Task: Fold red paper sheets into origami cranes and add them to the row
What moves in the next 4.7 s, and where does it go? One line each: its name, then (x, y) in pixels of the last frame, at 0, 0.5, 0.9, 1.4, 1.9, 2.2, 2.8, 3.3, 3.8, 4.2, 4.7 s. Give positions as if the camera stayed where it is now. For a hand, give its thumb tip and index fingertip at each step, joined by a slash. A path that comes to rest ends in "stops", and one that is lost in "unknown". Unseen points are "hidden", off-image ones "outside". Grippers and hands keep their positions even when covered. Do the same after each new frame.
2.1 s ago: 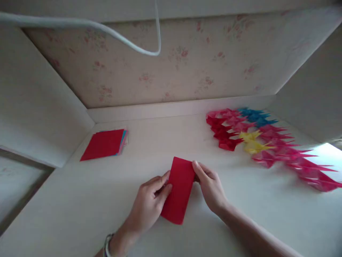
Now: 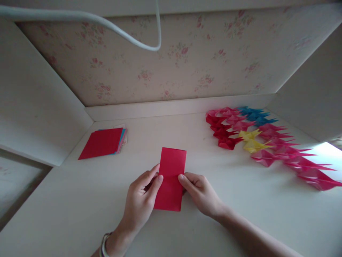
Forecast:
folded red paper sheet: (170, 178) (168, 178) (167, 176) (166, 174) (164, 173) (165, 172) (168, 182) (172, 181) (173, 169) stops
left hand: (160, 177)/(161, 165) (159, 176)/(157, 163) (159, 175)/(156, 162) (156, 174)/(152, 161) (155, 173)/(150, 159) (156, 174)/(158, 169) (155, 176)/(160, 173) (151, 182)/(164, 181) (163, 185)/(170, 183) (165, 181)/(168, 181) (163, 179)/(160, 176)
right hand: (178, 175)/(182, 192) (175, 179)/(180, 196) (173, 185)/(179, 201) (172, 186)/(174, 203) (171, 190)/(173, 200) (173, 189)/(175, 200) (183, 181)/(176, 175) (184, 187)/(179, 183) (186, 180)/(180, 177) (184, 175)/(182, 179) (185, 174)/(187, 175)

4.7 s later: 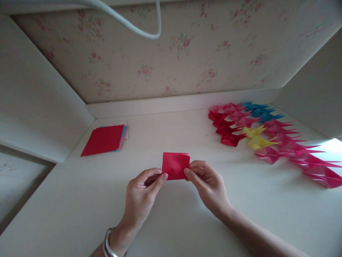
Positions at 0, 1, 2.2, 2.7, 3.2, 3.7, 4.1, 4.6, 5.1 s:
folded red paper sheet: (176, 166) (179, 169) (181, 172) (182, 172) (177, 170) (162, 161) (182, 173) (159, 160) (168, 177)
left hand: (165, 175)/(162, 172) (167, 175)/(166, 164) (171, 179)/(171, 167) (170, 182)/(174, 171) (167, 177)/(167, 166) (153, 166)/(149, 157) (171, 180)/(170, 168) (150, 166)/(147, 157) (158, 170)/(160, 161)
right hand: (187, 170)/(189, 172) (189, 164)/(183, 165) (192, 160)/(187, 167) (173, 182)/(175, 181) (175, 181)/(177, 174) (180, 175)/(182, 170) (171, 185)/(172, 196) (186, 167)/(188, 184) (180, 177)/(178, 167)

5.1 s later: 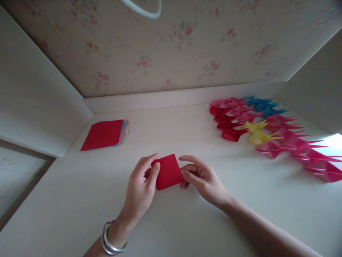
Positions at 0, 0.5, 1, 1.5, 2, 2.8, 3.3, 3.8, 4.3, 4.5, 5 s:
folded red paper sheet: (168, 171) (172, 162) (175, 163) (178, 173) (165, 165) (164, 164) (167, 165) stops
left hand: (158, 164)/(160, 156) (170, 174)/(163, 151) (166, 170)/(170, 157) (179, 181)/(178, 169) (166, 165)/(167, 173) (173, 173)/(176, 171) (176, 176)/(178, 175) (176, 176)/(177, 176) (176, 177)/(177, 177) (176, 177)/(176, 178) (177, 177)/(179, 180)
right hand: (180, 171)/(178, 161) (186, 165)/(189, 160) (187, 168)/(186, 155) (185, 170)/(185, 155) (192, 180)/(177, 173) (184, 167)/(183, 173) (185, 166)/(188, 170) (184, 165)/(188, 166) stops

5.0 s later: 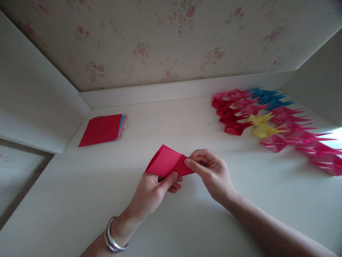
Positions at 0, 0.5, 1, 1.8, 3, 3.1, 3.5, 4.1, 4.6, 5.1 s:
folded red paper sheet: (169, 162) (167, 164) (167, 162) (166, 160) (164, 159) (162, 157) (171, 148) (168, 161) (169, 159) (173, 156)
left hand: (178, 172)/(181, 175) (178, 171)/(177, 176) (175, 168)/(175, 174) (174, 166)/(173, 176) (173, 166)/(172, 180) (171, 165)/(169, 178) (163, 163)/(139, 146) (160, 160)/(165, 167) (165, 161)/(167, 158) (168, 170)/(169, 157)
right hand: (186, 160)/(191, 160) (185, 162)/(188, 161) (180, 171)/(182, 157) (184, 161)/(182, 158) (195, 150)/(197, 177) (194, 151)/(195, 176) (197, 152)/(198, 176) (193, 168)/(187, 161) (184, 175)/(179, 173) (189, 161)/(185, 165)

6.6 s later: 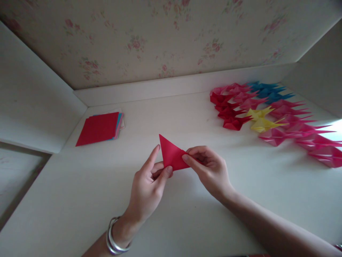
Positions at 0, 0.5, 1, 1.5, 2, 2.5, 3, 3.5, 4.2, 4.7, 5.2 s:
folded red paper sheet: (173, 155) (172, 154) (176, 159) (177, 162) (175, 157) (172, 157) (171, 156) (168, 155) (170, 154) (171, 151) (172, 151)
left hand: (171, 167)/(157, 144) (175, 167)/(177, 163) (178, 170)/(180, 172) (179, 171)/(180, 179) (175, 167)/(179, 172) (175, 168)/(178, 169) (175, 165)/(178, 170) (173, 162)/(175, 164) (168, 163)/(170, 163) (164, 161)/(162, 155) (167, 164)/(168, 164)
right hand: (185, 156)/(188, 156) (184, 157)/(189, 155) (183, 155)/(182, 162) (183, 156)/(181, 162) (178, 163)/(181, 153) (176, 168)/(181, 146) (185, 152)/(184, 144) (186, 154)/(182, 151) (187, 157)/(186, 155) (186, 157)/(181, 153) (184, 156)/(181, 152)

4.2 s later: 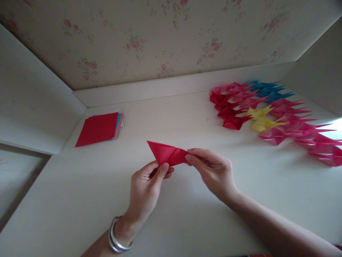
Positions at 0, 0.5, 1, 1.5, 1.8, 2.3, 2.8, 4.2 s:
folded red paper sheet: (169, 154) (171, 151) (172, 151) (177, 159) (177, 163) (182, 170) (190, 187) (168, 158)
left hand: (168, 163)/(170, 163) (164, 161)/(161, 155) (167, 164)/(168, 164) (172, 166)/(172, 161) (175, 168)/(177, 171) (175, 168)/(176, 180) (182, 179)/(178, 196) (166, 161)/(165, 174)
right hand: (187, 157)/(185, 155) (186, 156)/(181, 153) (184, 155)/(181, 152) (185, 155)/(182, 158) (183, 159)/(182, 164) (180, 162)/(178, 170) (184, 155)/(182, 163) (182, 162)/(175, 161)

